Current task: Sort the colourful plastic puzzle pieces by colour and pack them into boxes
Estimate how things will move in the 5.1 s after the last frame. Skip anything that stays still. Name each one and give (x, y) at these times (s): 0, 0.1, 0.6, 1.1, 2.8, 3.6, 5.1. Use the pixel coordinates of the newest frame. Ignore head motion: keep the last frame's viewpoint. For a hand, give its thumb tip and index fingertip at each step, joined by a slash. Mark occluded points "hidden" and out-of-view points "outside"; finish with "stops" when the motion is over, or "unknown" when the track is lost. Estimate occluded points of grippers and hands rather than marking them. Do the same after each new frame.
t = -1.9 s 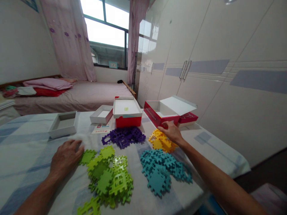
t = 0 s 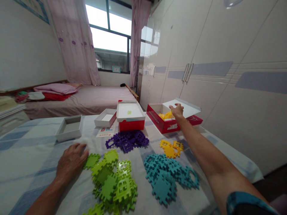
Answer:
handful of yellow puzzle pieces: (173, 149) (173, 149) (171, 148) (176, 140) (165, 117) hidden hidden
right hand: (170, 105)/(174, 104) (172, 113)/(174, 110) (170, 153)/(172, 140) (173, 141)/(172, 137) (191, 98)/(190, 99) (161, 119)/(162, 113) (143, 122)/(142, 113)

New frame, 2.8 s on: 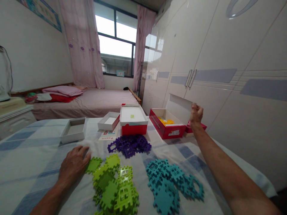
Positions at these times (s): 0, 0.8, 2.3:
right hand: (194, 104)/(194, 105) (163, 124)/(165, 119) (146, 127)/(145, 118)

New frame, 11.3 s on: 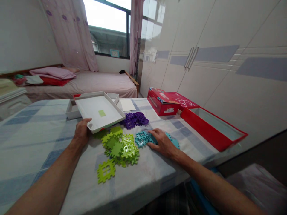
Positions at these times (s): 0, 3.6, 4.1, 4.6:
right hand: (149, 144)/(147, 132) (165, 154)/(162, 146) (168, 155)/(165, 145) (201, 106)/(208, 101)

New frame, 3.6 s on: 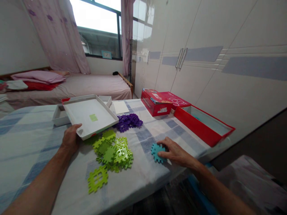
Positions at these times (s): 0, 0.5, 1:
right hand: (159, 154)/(156, 147) (161, 156)/(158, 146) (191, 105)/(197, 99)

